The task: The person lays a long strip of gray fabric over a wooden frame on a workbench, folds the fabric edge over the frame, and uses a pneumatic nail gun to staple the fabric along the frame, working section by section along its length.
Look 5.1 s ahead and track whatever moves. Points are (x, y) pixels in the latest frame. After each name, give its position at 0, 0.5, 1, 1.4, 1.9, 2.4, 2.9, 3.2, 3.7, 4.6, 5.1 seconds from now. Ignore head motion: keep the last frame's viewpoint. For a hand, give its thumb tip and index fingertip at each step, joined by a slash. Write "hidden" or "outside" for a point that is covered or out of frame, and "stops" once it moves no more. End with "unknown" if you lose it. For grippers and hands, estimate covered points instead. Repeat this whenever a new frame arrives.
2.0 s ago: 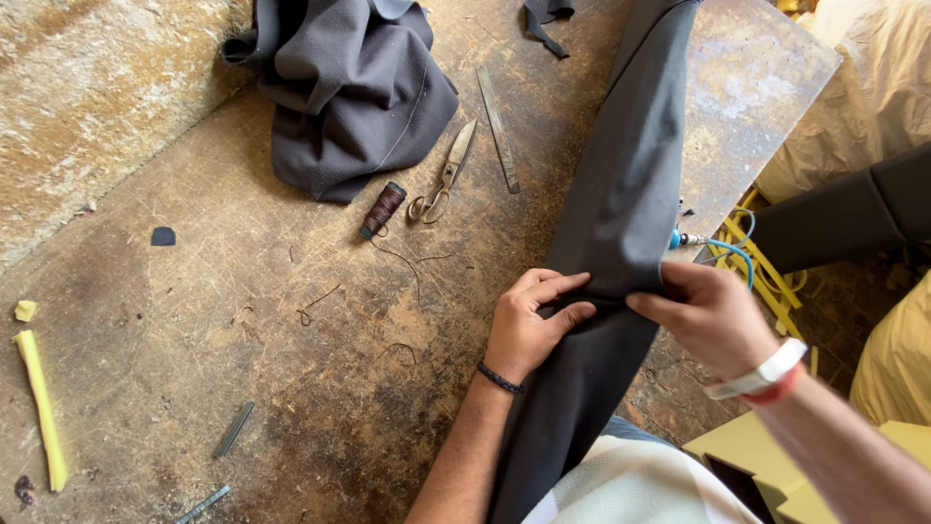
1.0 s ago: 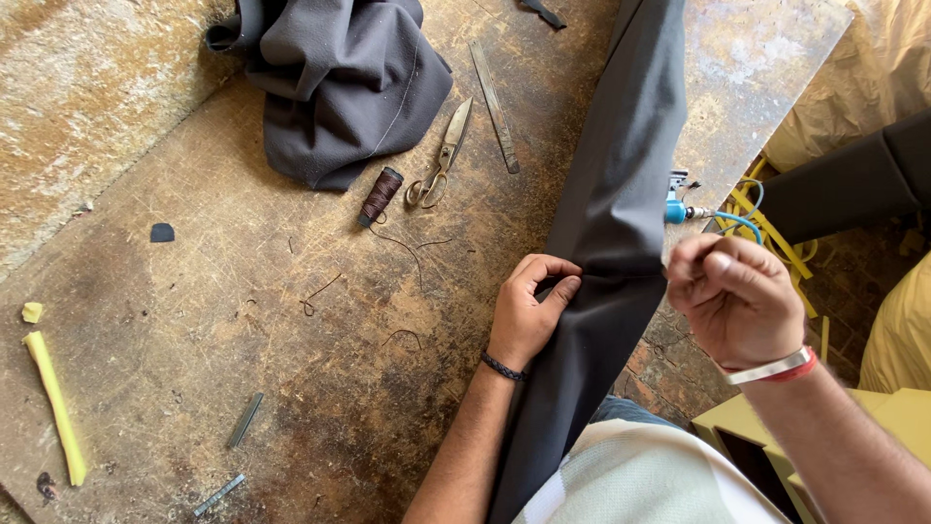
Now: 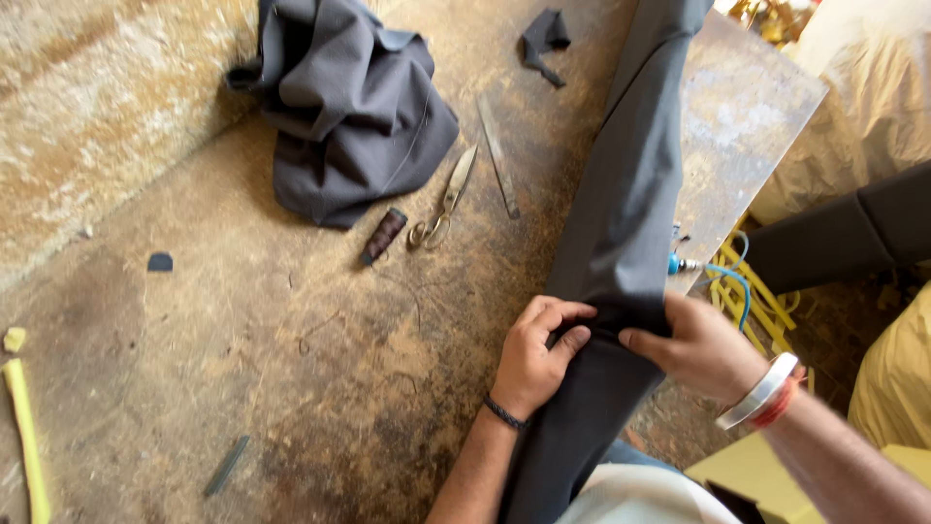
long wooden frame covered in gray fabric: (623, 226) (619, 202) (618, 239) (617, 233) (621, 236) (607, 196) (574, 178) (574, 176) (566, 174) (513, 203) (567, 205)
left hand: (588, 329)/(588, 308) (571, 316)/(578, 290) (588, 339)/(585, 308) (591, 327)/(590, 310) (607, 343)/(611, 305) (568, 315)/(571, 301) (514, 301)/(512, 296) (533, 302)/(534, 286) (528, 293)/(522, 306) (451, 276)/(451, 253) (522, 344)/(500, 286)
right hand: (619, 338)/(613, 320) (590, 317)/(582, 306) (629, 345)/(627, 332) (628, 336)/(616, 320) (625, 350)/(622, 333) (636, 312)/(635, 324) (539, 303)/(532, 298) (533, 307)/(541, 306) (512, 263)/(525, 297) (492, 297)/(473, 256) (536, 289)/(530, 284)

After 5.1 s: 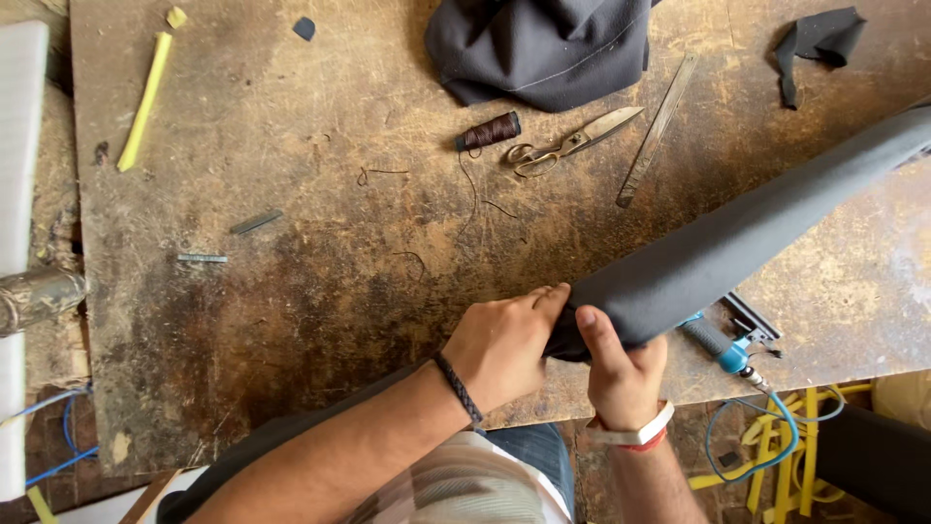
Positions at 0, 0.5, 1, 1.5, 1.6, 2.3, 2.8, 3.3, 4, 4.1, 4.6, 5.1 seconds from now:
long wooden frame covered in gray fabric: (695, 262) (710, 254) (703, 267) (718, 326) (719, 323) (718, 333) (723, 343) (717, 343) (699, 332) (698, 328) (696, 327) (692, 301)
left hand: (536, 349)/(560, 284) (552, 339)/(573, 331) (564, 328)/(576, 288) (597, 395)/(622, 366) (603, 396)/(626, 367) (605, 409)/(627, 394) (611, 430)/(619, 410) (627, 401)/(619, 399) (605, 435)/(619, 415) (604, 435)/(616, 417) (603, 390)/(595, 400) (596, 375)/(646, 330)
right hand: (590, 314)/(590, 304) (597, 339)/(586, 337) (591, 346)/(584, 333) (623, 417)/(631, 397) (635, 413)/(639, 394) (649, 422)/(653, 449) (645, 436)/(649, 465) (697, 501)/(674, 523) (605, 423)/(610, 446) (606, 423)/(610, 448) (655, 482)/(639, 488) (600, 378)/(582, 378)

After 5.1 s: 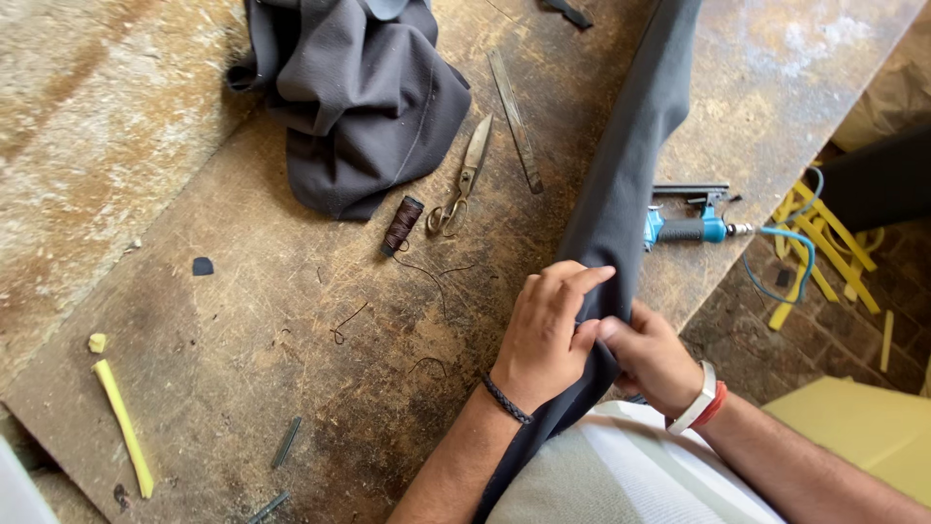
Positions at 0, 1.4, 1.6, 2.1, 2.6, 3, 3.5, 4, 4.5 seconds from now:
long wooden frame covered in gray fabric: (614, 211) (550, 160) (554, 162) (545, 147) (535, 160) (533, 162) (539, 164) (542, 160) (551, 168)
blue pneumatic nail gun: (681, 220) (681, 220) (681, 220) (634, 196) (603, 329) (581, 327) (578, 320) (638, 206) (680, 174)
left hand: (597, 323)/(597, 264) (481, 286)/(444, 249) (487, 282)/(451, 247) (478, 279)/(435, 247) (459, 289)/(431, 266) (434, 283)/(426, 270) (457, 286)/(429, 266) (492, 295)/(447, 262) (509, 289)/(457, 271)
right hand: (607, 317)/(596, 327) (485, 288)/(479, 300) (486, 286)/(488, 303) (611, 228)/(613, 174) (547, 335)/(544, 321) (534, 327)/(540, 321) (535, 321)/(541, 303) (618, 229)/(609, 185) (649, 202)/(631, 166)

